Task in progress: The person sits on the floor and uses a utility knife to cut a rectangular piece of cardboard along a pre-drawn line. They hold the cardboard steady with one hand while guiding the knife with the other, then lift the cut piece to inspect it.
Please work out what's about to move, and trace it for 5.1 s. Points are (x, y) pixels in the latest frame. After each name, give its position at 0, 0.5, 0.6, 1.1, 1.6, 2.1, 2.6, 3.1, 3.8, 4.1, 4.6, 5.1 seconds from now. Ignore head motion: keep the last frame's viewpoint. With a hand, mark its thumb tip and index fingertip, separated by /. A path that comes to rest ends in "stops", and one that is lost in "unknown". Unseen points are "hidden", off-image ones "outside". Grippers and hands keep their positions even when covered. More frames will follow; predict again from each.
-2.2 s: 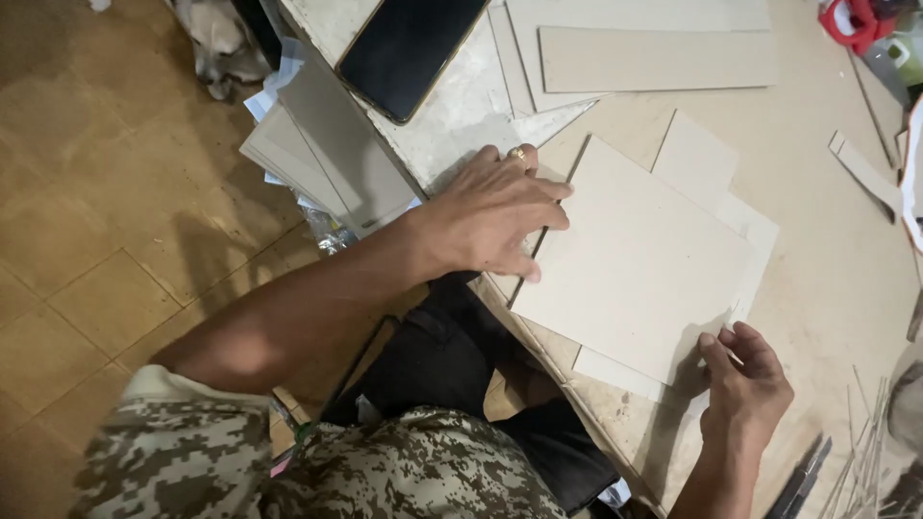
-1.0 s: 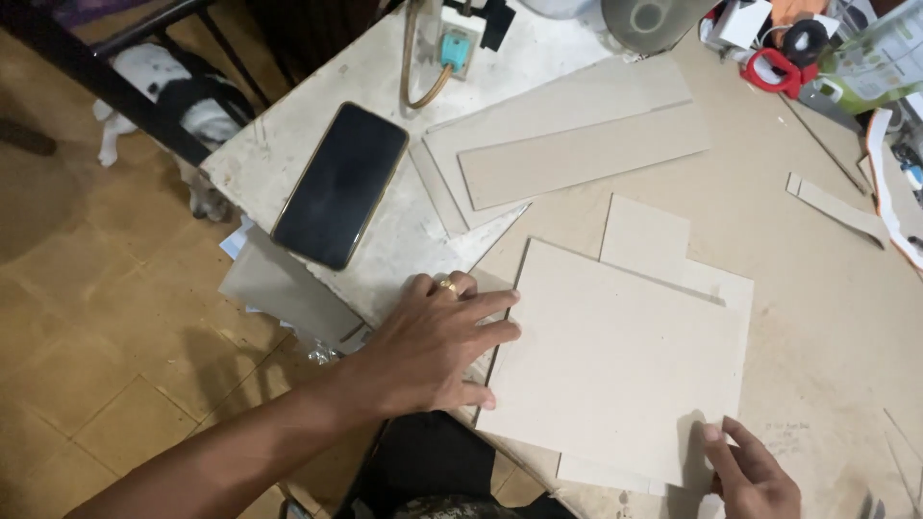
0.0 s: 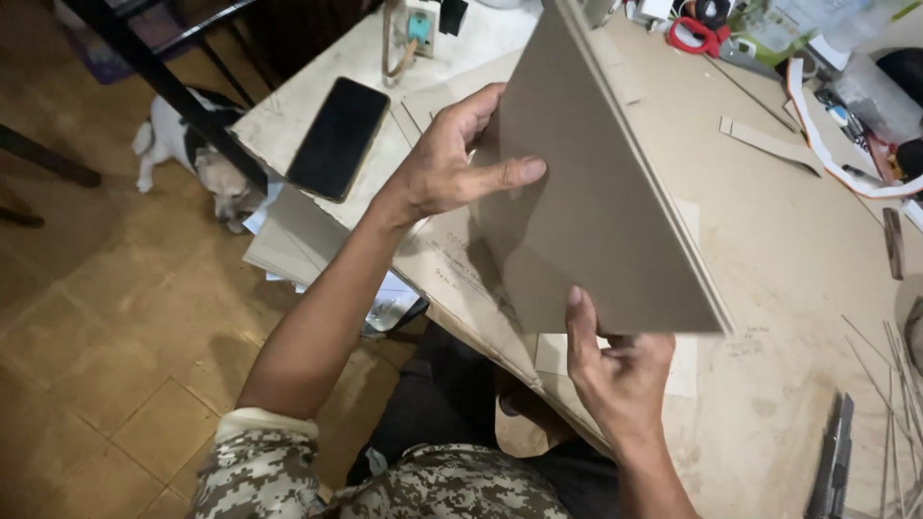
stack of rectangular grey cardboard sheets: (591, 202) (582, 209) (597, 200) (583, 216) (584, 244) (738, 243) (723, 255) (728, 258) (726, 268) (730, 251) (683, 258) (668, 270)
left hand: (541, 169)/(547, 96) (525, 167)/(532, 148) (525, 165)/(528, 146) (508, 180)/(511, 161) (522, 191)/(528, 161) (698, 183)/(705, 157) (668, 200)/(675, 184) (655, 196)/(669, 183) (643, 212)/(669, 183) (654, 210)/(667, 186) (638, 273)/(625, 253) (635, 280)/(624, 257)
right hand: (575, 295)/(583, 374) (529, 277)/(535, 275) (533, 281)/(536, 273) (521, 289)/(527, 289) (522, 296)/(542, 288) (631, 299)/(634, 297) (626, 305)/(627, 313) (645, 365)/(649, 368) (642, 363)/(648, 386) (666, 354)/(659, 388) (717, 337)/(716, 335) (715, 346)/(711, 341)

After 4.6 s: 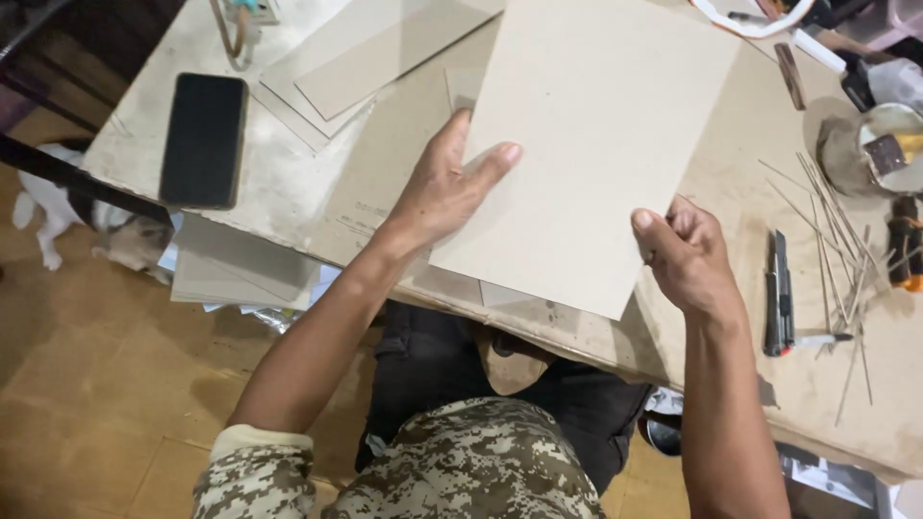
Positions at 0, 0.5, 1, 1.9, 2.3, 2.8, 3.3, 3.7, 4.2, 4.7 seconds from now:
stack of rectangular grey cardboard sheets: (584, 151) (575, 168) (585, 170) (887, 169) (858, 184) (859, 186) (793, 202) (722, 214) (716, 224) (716, 223)
left hand: (538, 179)/(524, 164) (540, 187)/(527, 169) (527, 168)/(510, 159) (839, 162)/(802, 94) (825, 172)/(829, 142) (794, 169)/(801, 149) (762, 170)/(739, 151) (701, 181)/(683, 156) (682, 186)/(671, 161) (679, 190)/(663, 162)
right hand: (643, 218)/(642, 216) (643, 227)/(640, 223) (653, 233)/(646, 225) (816, 272)/(811, 281) (790, 285)/(788, 284) (796, 279)/(792, 299) (801, 269)/(830, 290) (759, 268)/(799, 290) (757, 275)/(750, 251) (738, 280)/(736, 265)

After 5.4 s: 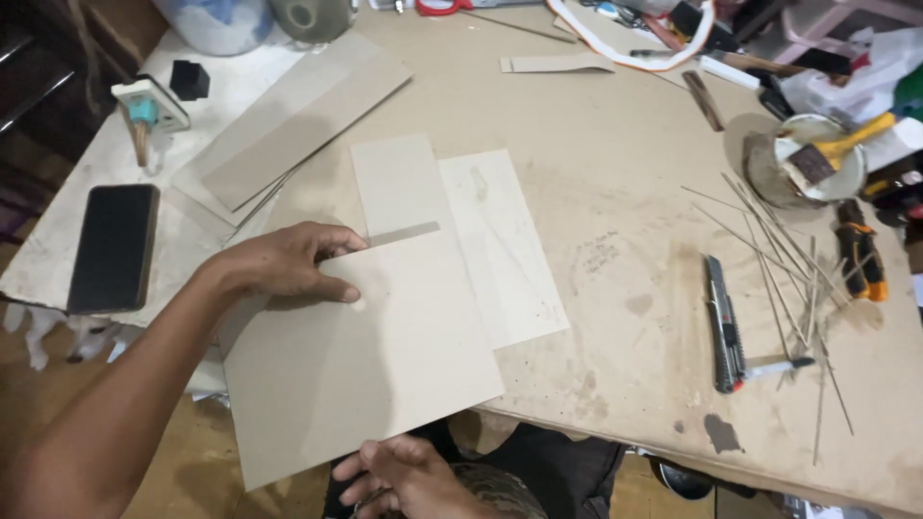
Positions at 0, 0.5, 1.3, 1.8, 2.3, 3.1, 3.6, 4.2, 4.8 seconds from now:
stack of rectangular grey cardboard sheets: (361, 353) (383, 279) (387, 271) (389, 275) (391, 277) (389, 274) (388, 275) (387, 270) (353, 283)
left hand: (357, 296)/(370, 266) (381, 231)/(390, 202) (384, 231)/(392, 196) (388, 231)/(393, 190) (393, 238)/(393, 195) (471, 210)/(458, 186) (471, 213)/(460, 188) (455, 210)/(446, 183) (288, 408)/(265, 374)
right hand: (365, 436)/(342, 470) (372, 391)/(364, 375) (385, 372)/(377, 341) (382, 334)/(390, 272) (386, 329)/(397, 267) (385, 323)/(393, 273) (392, 359)/(387, 288) (394, 355)/(386, 296) (407, 342)/(392, 305)

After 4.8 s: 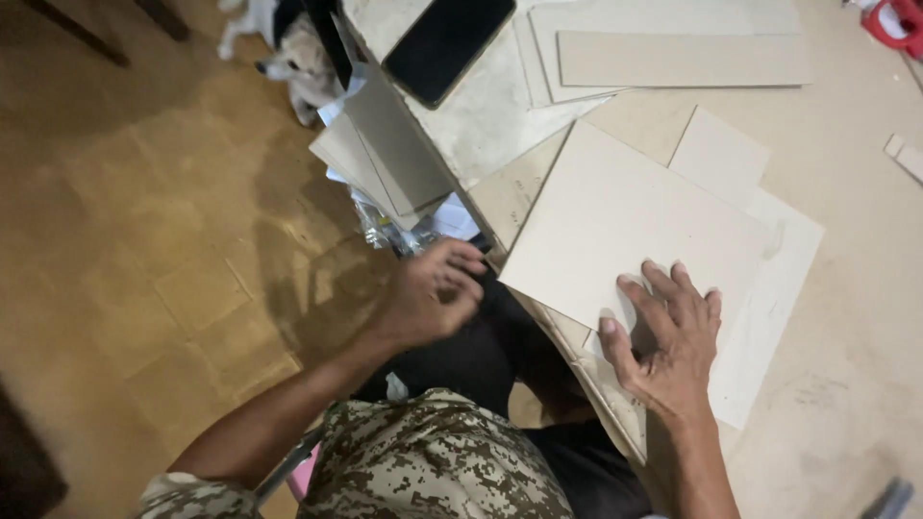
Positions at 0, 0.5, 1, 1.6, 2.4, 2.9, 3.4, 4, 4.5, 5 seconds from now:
stack of rectangular grey cardboard sheets: (627, 248) (614, 240) (619, 237) (631, 235) (666, 274) (635, 245) stops
grey and black utility knife: (886, 502) (886, 502) (886, 502) (886, 502) (886, 502) (893, 459) (789, 317) (776, 274) (776, 269) (750, 334)
left hand: (474, 296)/(476, 251) (503, 282)/(500, 268) (505, 284)/(509, 245) (503, 278)/(504, 252) (699, 307)/(722, 255) (707, 343)/(749, 240) (704, 351)/(741, 240) (698, 348)/(735, 250) (698, 334)/(741, 243) (698, 349)/(742, 243)
right hand: (606, 325)/(619, 283) (607, 321)/(616, 283) (603, 326)/(621, 281) (604, 318)/(623, 275) (758, 440)/(763, 419) (865, 469)/(878, 454) (769, 335)/(796, 310) (756, 298)/(787, 269) (762, 300)/(774, 264) (725, 373)/(758, 325)

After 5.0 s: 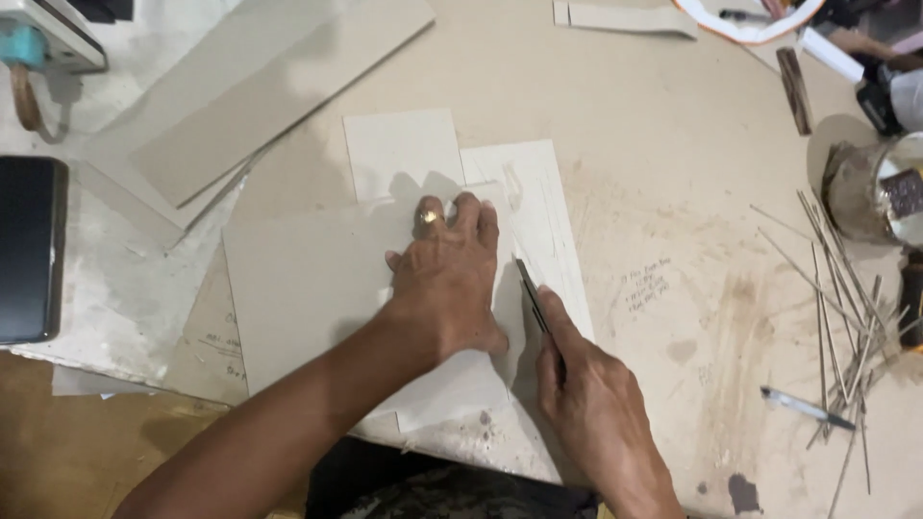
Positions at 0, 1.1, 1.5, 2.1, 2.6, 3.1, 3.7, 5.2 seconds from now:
grey and black utility knife: (538, 310) (563, 432) (575, 308) (524, 243) (524, 243) (522, 236) (546, 318) (529, 251)
right hand: (548, 354)/(546, 289) (564, 486)/(577, 423) (569, 345)/(581, 290) (527, 271)/(538, 219) (525, 273)/(537, 220) (525, 267)/(529, 215) (551, 358)/(549, 294) (532, 280)/(534, 232)

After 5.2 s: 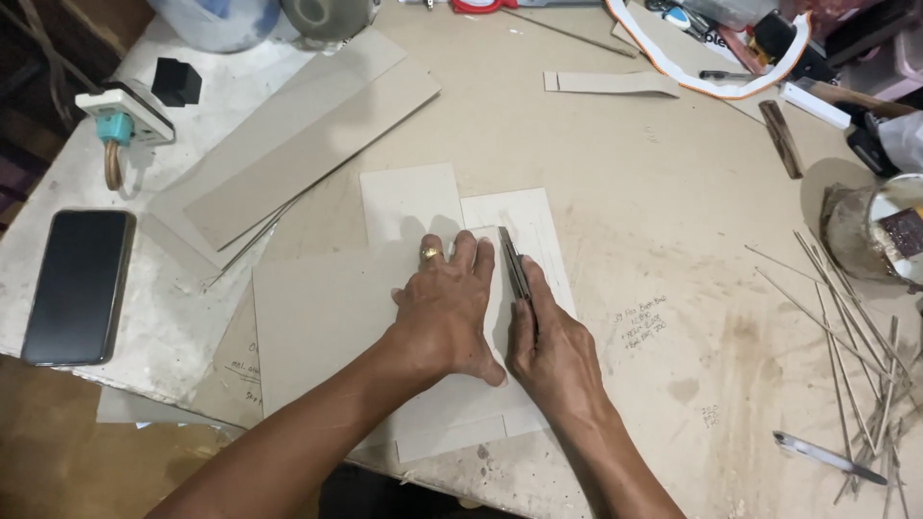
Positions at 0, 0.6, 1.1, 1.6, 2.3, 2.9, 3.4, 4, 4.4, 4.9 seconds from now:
grey and black utility knife: (516, 280) (512, 275) (529, 344) (549, 460) (519, 284) (514, 281) (514, 278) (550, 438) (559, 465) (547, 393)
right hand: (524, 309)/(528, 266) (518, 304)/(520, 259) (534, 382)/(531, 332) outside/(563, 452) (526, 319)/(527, 270) (520, 308)/(521, 263) (525, 301)/(518, 259) (556, 500)/(555, 421) outside/(576, 455) (559, 432)/(562, 375)

